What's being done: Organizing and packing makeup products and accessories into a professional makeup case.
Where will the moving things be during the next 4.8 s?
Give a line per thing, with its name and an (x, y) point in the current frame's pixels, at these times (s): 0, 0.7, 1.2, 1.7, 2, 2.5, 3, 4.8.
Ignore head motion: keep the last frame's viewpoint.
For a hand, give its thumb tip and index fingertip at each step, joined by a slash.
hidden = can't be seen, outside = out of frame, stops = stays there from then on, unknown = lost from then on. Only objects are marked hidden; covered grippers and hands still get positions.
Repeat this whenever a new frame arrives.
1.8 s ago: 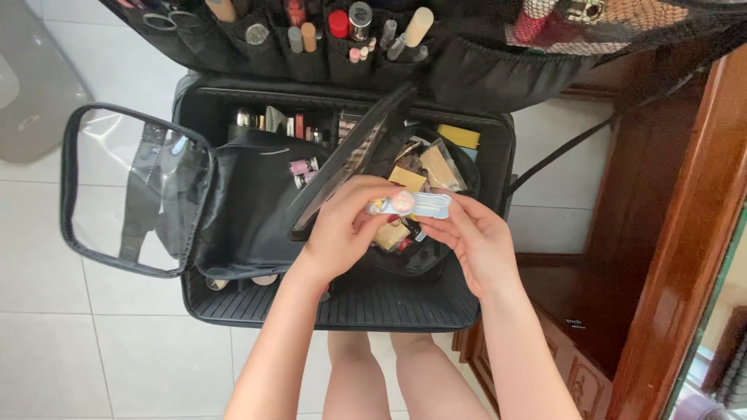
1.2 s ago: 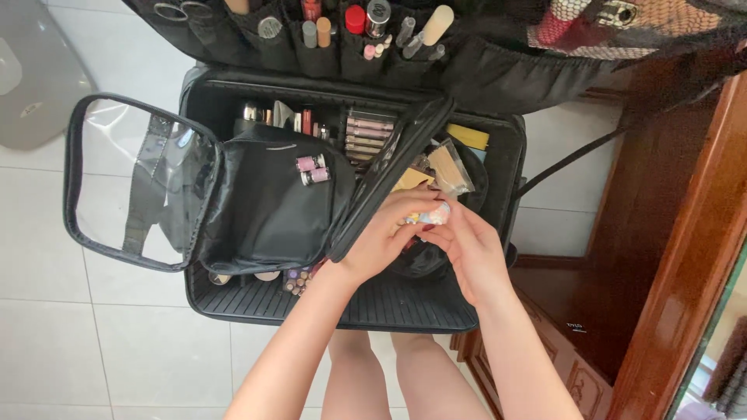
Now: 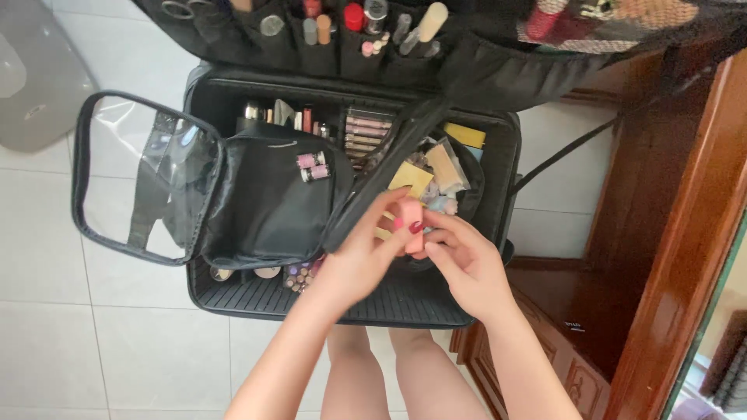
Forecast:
small pink box with heart: (410, 224) (298, 288) (243, 301) (242, 315) (273, 296) (447, 276) (447, 237) (389, 248)
clear-top black pouch of accessories: (414, 187) (414, 187) (414, 187) (414, 187) (414, 187) (414, 187) (416, 198) (427, 207)
left hand: (410, 231)/(405, 184) (311, 322)/(282, 270) (248, 340)/(219, 270) (239, 362)/(208, 286) (273, 339)/(259, 274) (411, 315)/(411, 281) (346, 279)/(354, 252) (300, 241)/(310, 231)
right hand: (428, 247)/(427, 209) (318, 307)/(311, 280) (256, 314)/(251, 281) (255, 337)/(256, 293) (282, 317)/(265, 297) (444, 281)/(455, 268) (462, 240)/(457, 236) (338, 288)/(349, 240)

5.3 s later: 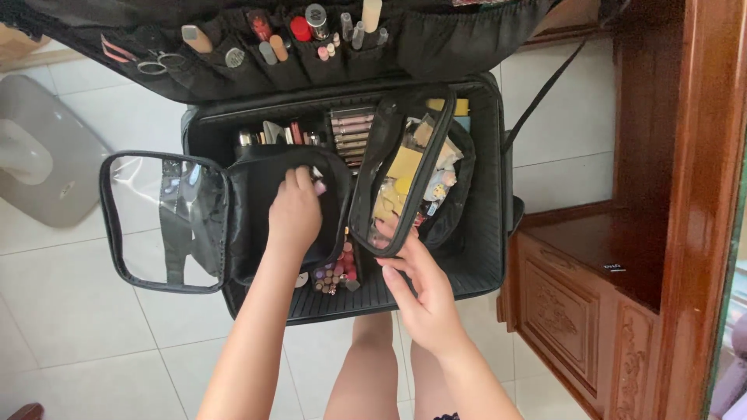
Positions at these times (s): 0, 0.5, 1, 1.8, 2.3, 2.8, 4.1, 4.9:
clear-top black pouch of accessories: (414, 177) (413, 177) (415, 183) (430, 188) stops
clear-top black pouch, mostly empty: (282, 212) (282, 212) (282, 212) (276, 212) (364, 221) outside outside outside
left hand: (319, 186)/(307, 180) (402, 272)/(395, 252) (398, 268)/(400, 247) (220, 302)/(218, 315) (231, 384)/(203, 333) outside outside (616, 396)/(608, 387)
right hand: (385, 267)/(384, 225) (375, 286)/(384, 233) (438, 281)/(454, 233) (320, 255)/(336, 262) (415, 344)/(420, 346) outside outside outside

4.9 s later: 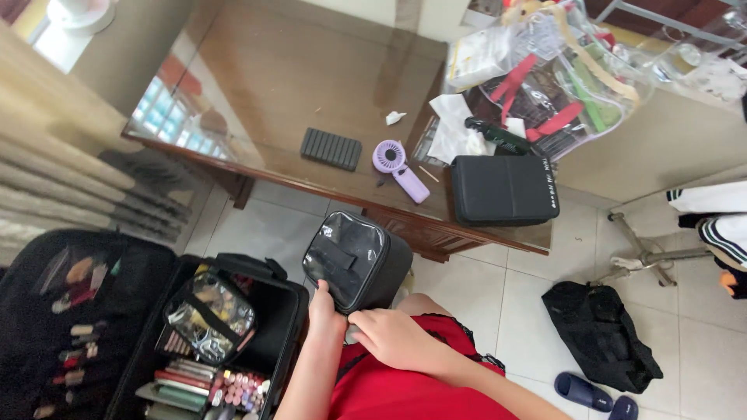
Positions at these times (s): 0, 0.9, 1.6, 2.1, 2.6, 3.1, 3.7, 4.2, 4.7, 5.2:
clear-top black pouch of accessories: (210, 317) (210, 317) (210, 317) (210, 317) (203, 315) (191, 322) (198, 320) (202, 317) (196, 315) (190, 321)
clear-top black pouch, mostly empty: (355, 261) (367, 137) (362, 99) stops
left hand: (321, 280)/(334, 275) (361, 135)/(348, 137) (328, 166)/(324, 165) (287, 331)/(290, 327) (226, 345)/(220, 361) (212, 346)/(204, 349) (194, 344)/(183, 345) (179, 320)/(175, 320) (165, 331)/(167, 332) (165, 336)/(167, 338)
right hand: (356, 335)/(363, 330) (415, 178)/(411, 176) (410, 175)/(402, 177) (311, 231)/(303, 236) (281, 313)/(280, 315) (175, 297)/(165, 298) (179, 298)/(180, 310) (171, 296)/(176, 295) (249, 288)/(253, 288) (231, 363)/(242, 362)

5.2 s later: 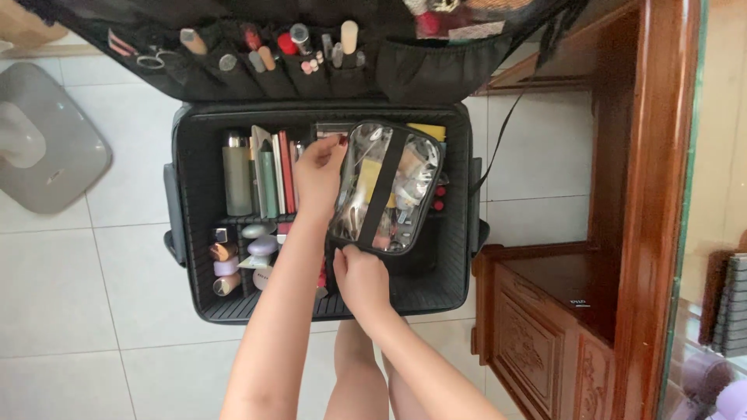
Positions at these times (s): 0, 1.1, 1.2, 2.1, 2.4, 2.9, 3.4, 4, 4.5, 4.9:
clear-top black pouch of accessories: (388, 189) (384, 187) (387, 187) (384, 238) (398, 264) (396, 264) (389, 266) (389, 261) stops
left hand: (342, 144)/(338, 143) (308, 215)/(302, 218) (307, 202)/(303, 202) (378, 277)/(388, 262) (392, 279)/(404, 269) (385, 269)/(382, 236) (384, 288)/(374, 239) (379, 291)/(375, 236) (361, 289)/(374, 240) (357, 289)/(371, 244)
right hand: (339, 255)/(344, 267) (395, 245)/(392, 259) (391, 245)/(387, 260) (492, 258)/(486, 250) (423, 285)/(424, 256) (430, 260)/(438, 262) (419, 298)/(430, 262) (416, 287)/(420, 256) (428, 285)/(423, 258) (435, 284)/(423, 262)

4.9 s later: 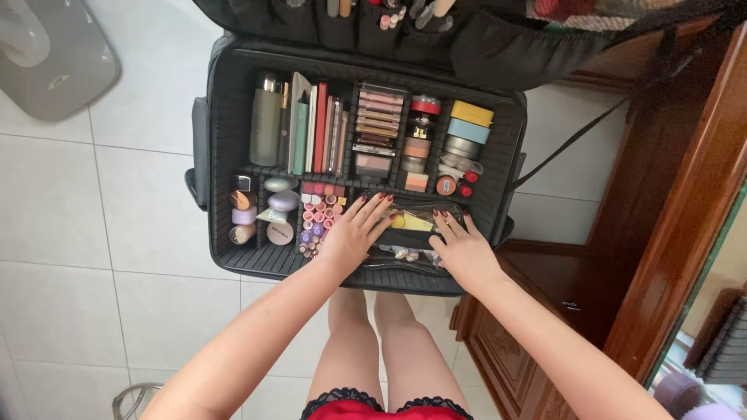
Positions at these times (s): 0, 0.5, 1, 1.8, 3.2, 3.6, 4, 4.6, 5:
clear-top black pouch of accessories: (405, 236) (406, 231) (405, 231) (405, 230) (405, 230) (405, 229) (428, 243) stops
left hand: (368, 257)/(390, 217) (377, 235)/(384, 217) (379, 218)/(380, 211) (389, 228)/(387, 221) (373, 239)/(387, 204) (377, 238)/(388, 208) (367, 232)/(380, 207) (404, 272)/(418, 248) (529, 379)/(539, 376)
right hand: (445, 266)/(438, 243) (435, 255)/(432, 235) (432, 265)/(437, 236) (403, 253)/(403, 245) (426, 258)/(442, 214) (427, 252)/(438, 220) (481, 325)/(474, 308) outside outside

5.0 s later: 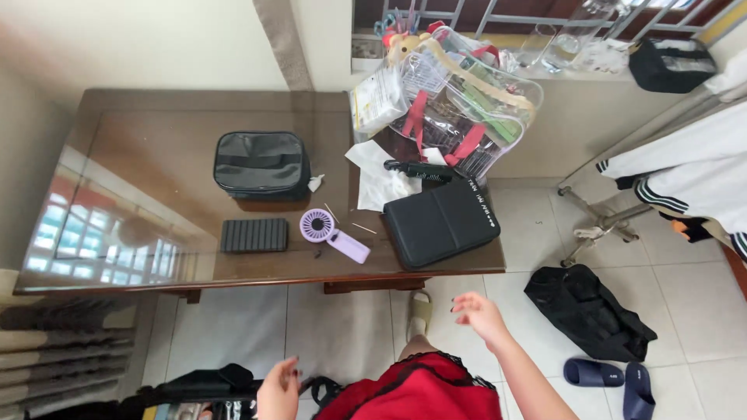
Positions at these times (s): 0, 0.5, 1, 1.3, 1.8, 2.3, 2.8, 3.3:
purple handheld fan: (331, 233) (331, 233) (331, 233) (331, 233) (328, 237) (328, 242) (328, 411) outside
dark green spray bottle: (420, 173) (420, 173) (409, 170) (423, 151) (433, 161) (434, 158) (434, 158) hidden
left hand: (292, 378)/(296, 364) (407, 300)/(409, 294) (404, 318)/(397, 311) (374, 301)/(372, 296) (335, 238)/(323, 253) (349, 253)/(333, 263) (361, 411)/outside outside
right hand: (467, 317)/(452, 304) (479, 225)/(461, 222) (426, 176)/(415, 163) (419, 169)/(425, 146) (428, 174)/(443, 155) (437, 231)/(430, 223) (388, 289)/(380, 294) (337, 382)/(334, 384)

